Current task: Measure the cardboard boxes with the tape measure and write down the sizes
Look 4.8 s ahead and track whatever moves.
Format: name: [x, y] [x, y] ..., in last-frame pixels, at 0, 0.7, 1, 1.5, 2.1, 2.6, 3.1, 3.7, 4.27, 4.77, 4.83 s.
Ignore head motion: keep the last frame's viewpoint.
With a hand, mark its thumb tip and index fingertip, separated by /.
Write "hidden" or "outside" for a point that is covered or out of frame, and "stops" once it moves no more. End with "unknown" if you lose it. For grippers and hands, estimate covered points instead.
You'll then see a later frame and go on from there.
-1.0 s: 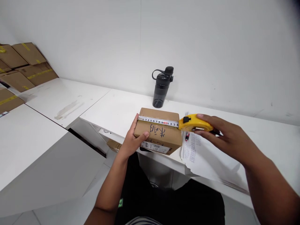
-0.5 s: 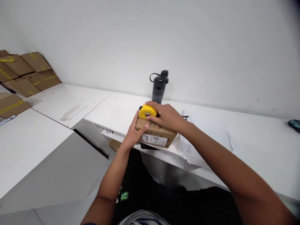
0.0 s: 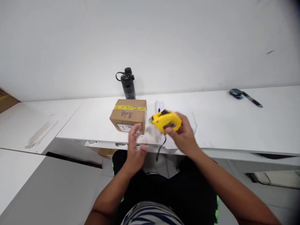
yellow tape measure: [167, 121] [138, 148] [140, 149] [167, 119] [161, 116] stops
red and black pen: [166, 122] [166, 122] [186, 128] [186, 120] [187, 123] [185, 123] [186, 122] [186, 120] [185, 118] stops
left hand: [142, 141]/[135, 125] [142, 146]/[130, 143] [142, 148]/[128, 146] [171, 119]/[165, 111] [163, 113]/[160, 107] [164, 113]/[161, 107] [163, 113]/[163, 108] [163, 113]/[163, 108] [163, 113]/[160, 107] stops
right hand: [165, 130]/[168, 112] [176, 112]/[169, 111] [172, 112]/[169, 111] [179, 112]/[176, 109] [170, 116]/[172, 124] [169, 120]/[172, 127] [168, 120]/[173, 127] [170, 119]/[174, 126] stops

